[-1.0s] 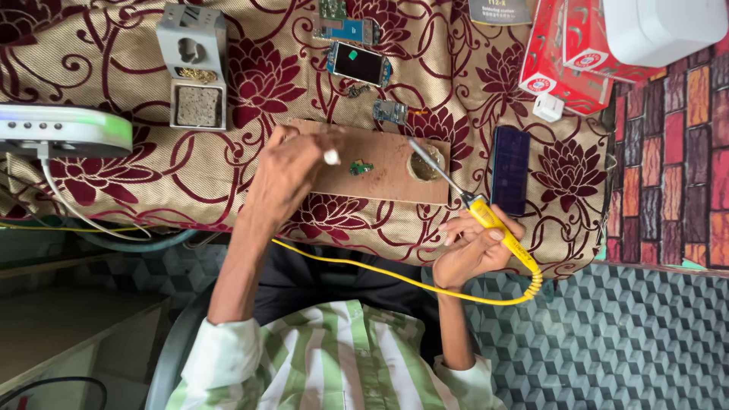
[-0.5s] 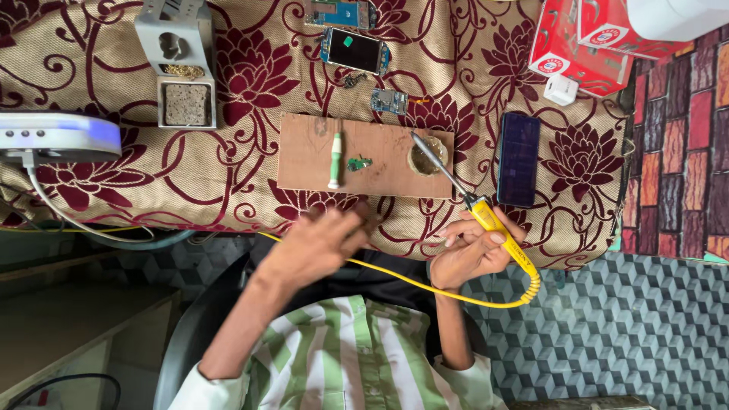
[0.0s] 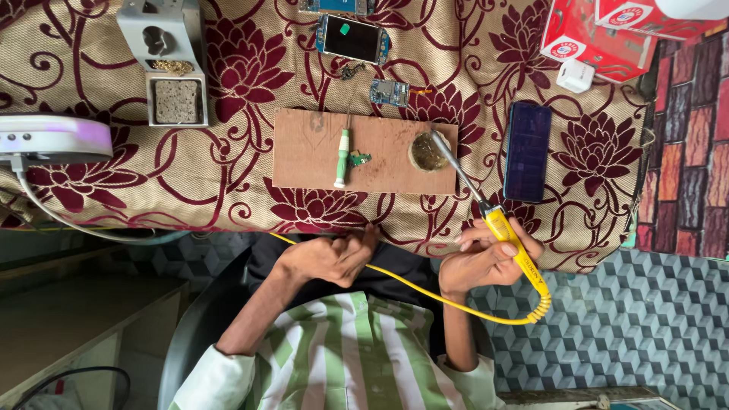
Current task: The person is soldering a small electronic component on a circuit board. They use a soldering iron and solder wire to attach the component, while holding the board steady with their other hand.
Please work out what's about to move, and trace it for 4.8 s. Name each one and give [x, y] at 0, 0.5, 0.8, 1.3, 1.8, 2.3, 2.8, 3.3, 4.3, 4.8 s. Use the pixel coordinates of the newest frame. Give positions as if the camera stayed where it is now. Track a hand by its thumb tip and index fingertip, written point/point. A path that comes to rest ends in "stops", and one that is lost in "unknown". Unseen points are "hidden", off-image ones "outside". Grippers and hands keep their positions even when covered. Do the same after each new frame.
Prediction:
yellow soldering iron: [497, 221] [496, 222] [494, 228] [491, 229] [463, 210] [451, 200] [526, 224] [487, 205] [500, 223] [513, 226]
green and white screwdriver: [343, 154] [343, 154] [343, 154] [343, 154] [345, 150] [325, 167] [320, 158] [318, 148] stops
left hand: [350, 243]/[367, 226] [360, 248]/[376, 223] [369, 249]/[378, 226] [356, 242]/[367, 220] [319, 201]/[339, 179] [313, 191]/[318, 177] [305, 180]/[312, 165] [299, 191]/[317, 172] [335, 150]/[367, 104] [313, 42]/[333, 1]
right hand: [515, 250]/[511, 223] [519, 251]/[511, 229] [517, 254]/[507, 234] [515, 255]/[503, 238] [496, 223]/[474, 215] [485, 211]/[463, 200] [555, 244]/[533, 231] [512, 216]/[497, 214] [533, 240]/[511, 233] [540, 244]/[517, 234]

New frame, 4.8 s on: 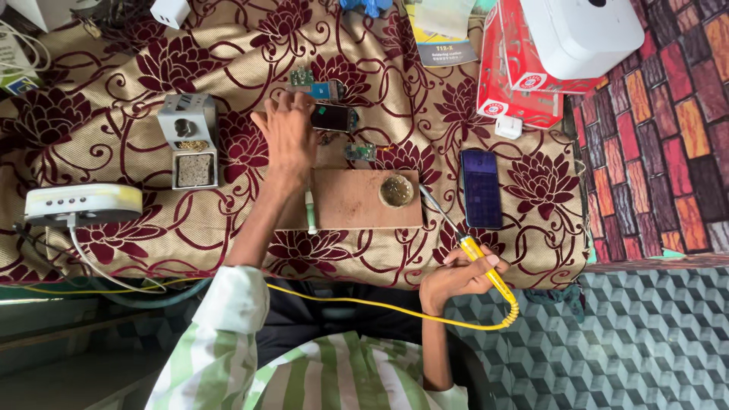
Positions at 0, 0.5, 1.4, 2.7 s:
yellow soldering iron: [472, 247] [458, 248] [460, 249] [427, 236]
square green circuit board: [301, 76] [305, 74] [339, 202] [339, 202]
left hand: [298, 133]/[310, 106] [306, 81]/[287, 64] [322, 199]/[330, 176] [352, 261]/[360, 252]
right hand: [494, 257]/[478, 254] [482, 254]/[467, 253] [486, 259]/[473, 256] [423, 242]/[436, 237]

